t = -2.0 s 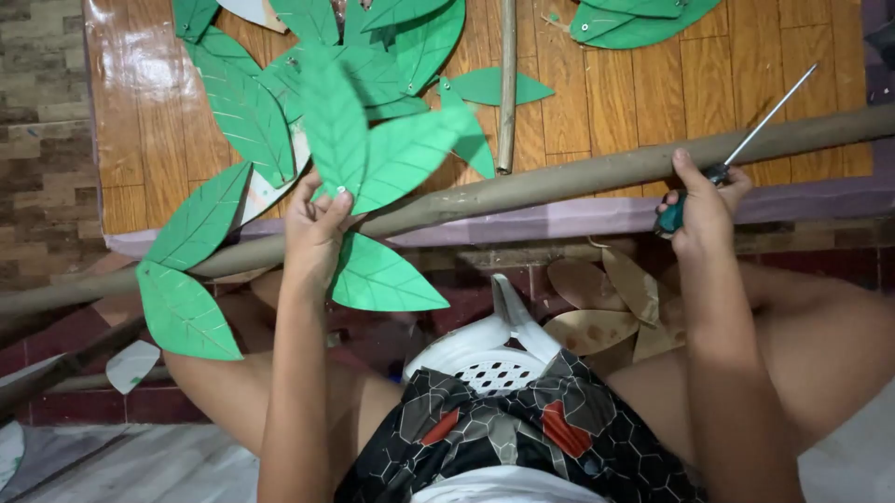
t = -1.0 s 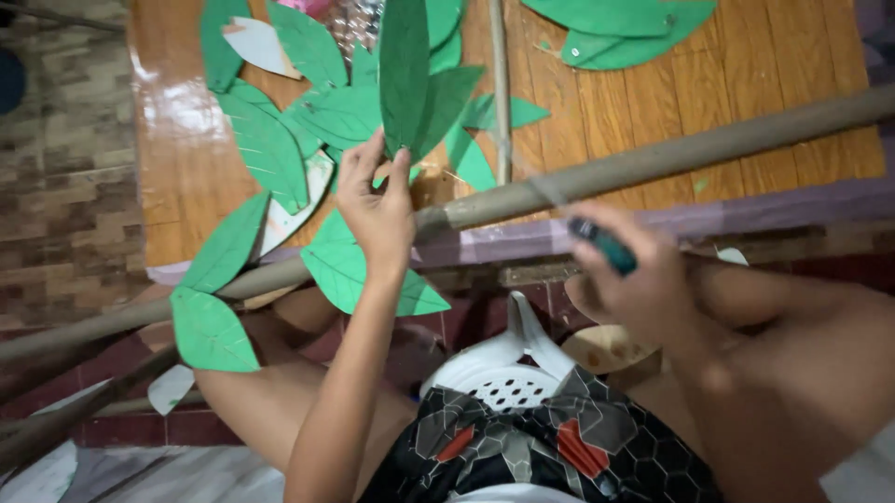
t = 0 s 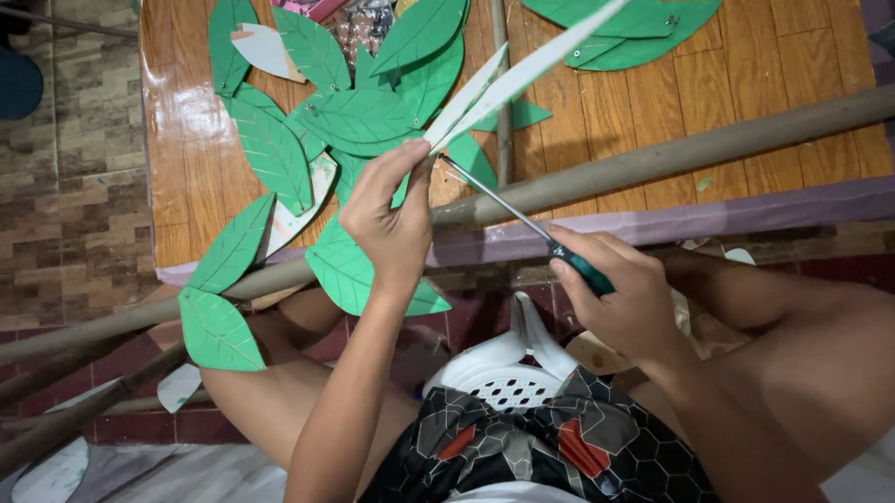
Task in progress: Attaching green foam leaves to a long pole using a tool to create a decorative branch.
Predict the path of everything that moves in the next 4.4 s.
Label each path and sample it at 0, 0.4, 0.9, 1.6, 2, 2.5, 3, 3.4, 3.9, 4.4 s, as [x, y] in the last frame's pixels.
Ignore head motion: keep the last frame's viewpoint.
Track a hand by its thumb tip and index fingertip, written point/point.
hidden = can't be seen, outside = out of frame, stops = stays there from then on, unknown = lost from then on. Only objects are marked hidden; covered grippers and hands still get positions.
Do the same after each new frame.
green-handled screwdriver: [548, 243] [547, 248] [558, 242] [561, 267] [573, 282] [569, 303] [694, 187] [590, 182] [570, 182] [582, 190]
pair of green foam leaves: [501, 87] [468, 81] [503, 86] [550, 124] [568, 139] [571, 161] [497, 147] [503, 185] [514, 185] [508, 137]
long brown pole: [482, 210] [482, 210] [482, 210] [482, 210] [482, 210] [482, 210] [482, 210] [556, 190] [573, 181] [510, 199]
left hand: [432, 153]/[428, 149] [423, 161]/[411, 152] [417, 178]/[415, 182] [439, 208]/[439, 218] [445, 214]/[448, 223] [450, 229]/[453, 238] [432, 176]/[417, 165] [453, 195]/[445, 190] [455, 211]/[463, 198] [454, 190]/[456, 191]
right hand: [555, 258]/[543, 231] [559, 276]/[568, 244] [577, 260]/[583, 248] [582, 278]/[552, 281] [592, 291]/[571, 294] [586, 288]/[555, 309] [649, 196]/[649, 216] [545, 215]/[553, 210] [524, 212]/[531, 207] [527, 202]/[558, 192]

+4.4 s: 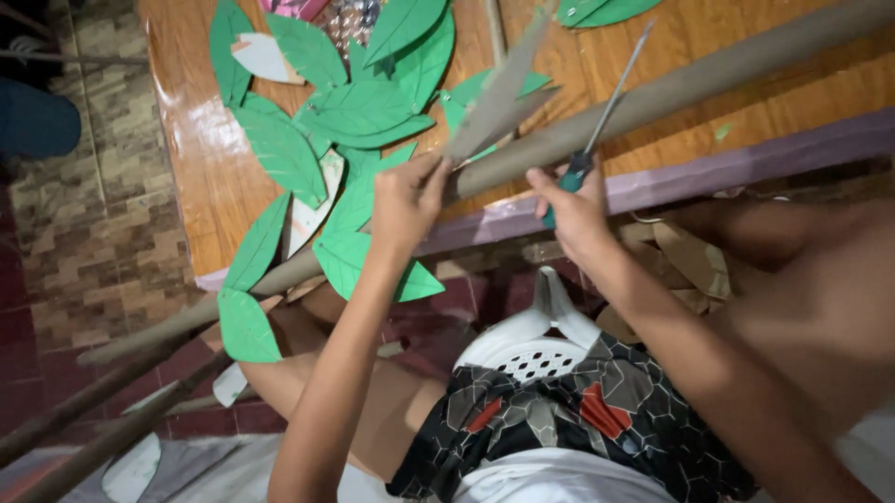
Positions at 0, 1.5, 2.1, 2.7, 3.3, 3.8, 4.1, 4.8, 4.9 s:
green-handled screwdriver: [586, 151] [588, 125] [589, 129] [595, 129] [598, 139] [640, 150] [720, 125] [545, 186] [543, 185]
pair of green foam leaves: [499, 105] [500, 121] [500, 122] [520, 142] [534, 148] [535, 148] [534, 153] [523, 143] [523, 142]
long brown pole: [496, 168] [454, 173] [549, 100] [552, 123] [547, 127] [530, 145] [498, 163] [457, 190] [452, 190]
left hand: [452, 167]/[454, 167] [424, 177]/[429, 152] [431, 184]/[434, 159] [464, 199]/[467, 179] [482, 192]/[480, 153] [490, 191]/[487, 149] stops
right hand: [530, 170]/[561, 156] [510, 145]/[556, 127] [518, 153]/[554, 129] [540, 141]/[568, 120] [571, 149]/[589, 140] [613, 161]/[626, 159] [699, 163]/[730, 123] [557, 202]/[550, 167] [552, 200]/[550, 168]

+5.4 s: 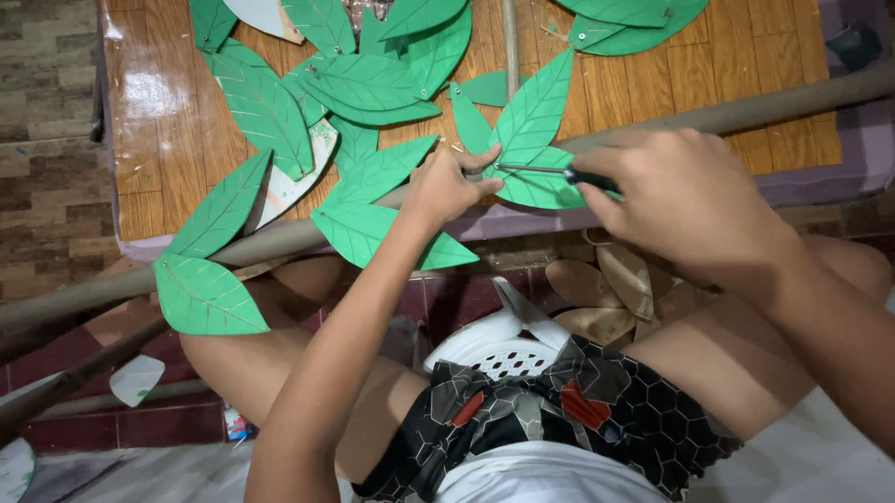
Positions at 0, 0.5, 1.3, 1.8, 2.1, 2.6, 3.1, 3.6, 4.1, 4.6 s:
green-handled screwdriver: [571, 175] [515, 135] [514, 128] [531, 125] [525, 125] [514, 138] [503, 143] [500, 150] [508, 131] [511, 141]
pair of green foam leaves: [536, 142] [534, 174] [527, 186] [521, 170] [527, 170] [530, 174] [533, 159] [529, 178] [528, 170] [538, 169]
long brown pole: [579, 145] [391, 201] stops
right hand: [580, 191]/[575, 170] [495, 110]/[557, 81] [504, 156]/[519, 108] [517, 140]/[528, 83] [525, 142]/[519, 88] [511, 130]/[521, 89] [487, 187]/[509, 117] [488, 116]/[546, 117] [546, 135]/[496, 112] [599, 113]/[523, 117]

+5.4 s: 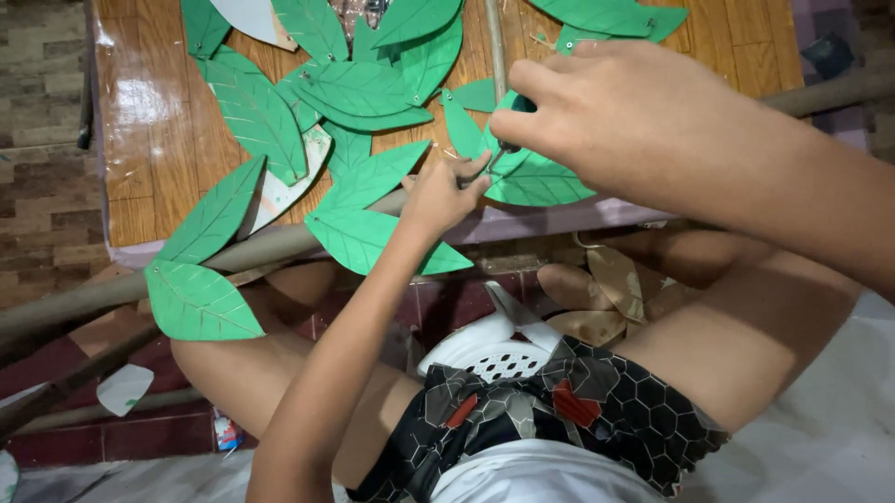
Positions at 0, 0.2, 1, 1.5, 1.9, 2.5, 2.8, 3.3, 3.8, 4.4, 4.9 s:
green-handled screwdriver: [506, 144] [513, 146] [497, 164] [481, 172] [511, 156] [511, 153] [506, 151] [501, 152] [516, 133] [510, 152] [515, 155]
pair of green foam leaves: [534, 175] [523, 191] [520, 187] [522, 185] [529, 185] [524, 181] [528, 178] [518, 184] [524, 176] [531, 172] [540, 186]
left hand: [488, 180]/[491, 158] [485, 184]/[491, 158] [487, 180]/[489, 156] [486, 180]/[487, 169] [488, 179]/[491, 156] [488, 179]/[491, 155] [488, 179]/[490, 158] [490, 178]/[491, 154] [490, 179]/[490, 155] [488, 178]/[492, 155] [491, 201]/[495, 166]
right hand: [586, 124]/[525, 131] [500, 178]/[511, 112] [495, 172]/[514, 130] [524, 153]/[472, 141] [511, 179]/[562, 135] [517, 168]/[538, 128] [557, 146]/[530, 130] [495, 172]/[546, 127] [501, 159]/[540, 100] [568, 130]/[537, 134] [550, 142]/[531, 134]

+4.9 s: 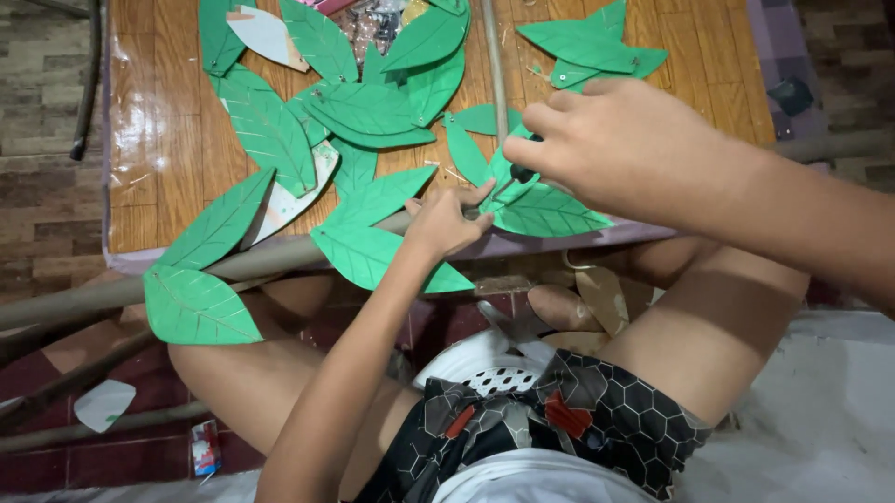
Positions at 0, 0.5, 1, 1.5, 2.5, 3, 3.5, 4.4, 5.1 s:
green-handled screwdriver: [522, 170] [525, 187] [527, 175] [498, 195] [496, 205] [517, 186] [503, 198] [498, 191] [524, 179]
pair of green foam leaves: [538, 204] [518, 172] [525, 193] [519, 209] [513, 152] [524, 191] [513, 159] [526, 206] [532, 203]
right hand: [554, 159]/[538, 151] [531, 205]/[565, 169] [529, 161]/[572, 148] [547, 182]/[548, 181] [537, 210]/[536, 211] [531, 176]/[569, 159] [551, 190]/[552, 198] [554, 164]/[511, 154] [588, 170]/[548, 172]

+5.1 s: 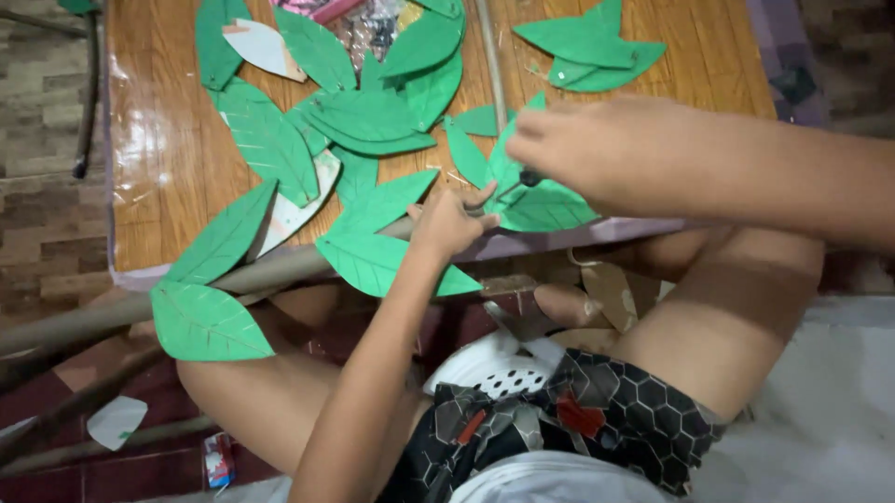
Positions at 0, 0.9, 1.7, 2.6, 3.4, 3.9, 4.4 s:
green-handled screwdriver: [529, 177] [521, 178] [541, 164] [528, 155] [535, 146] [554, 133] [541, 136]
pair of green foam leaves: [537, 201] [537, 204] [531, 199] [543, 194] [537, 191] [552, 201] [523, 188]
right hand: [593, 166]/[553, 170] [565, 157]/[541, 158] [538, 190]/[555, 131] [507, 130]/[460, 111] [536, 108]/[511, 124] [529, 110]/[547, 173] [539, 82]/[530, 136]

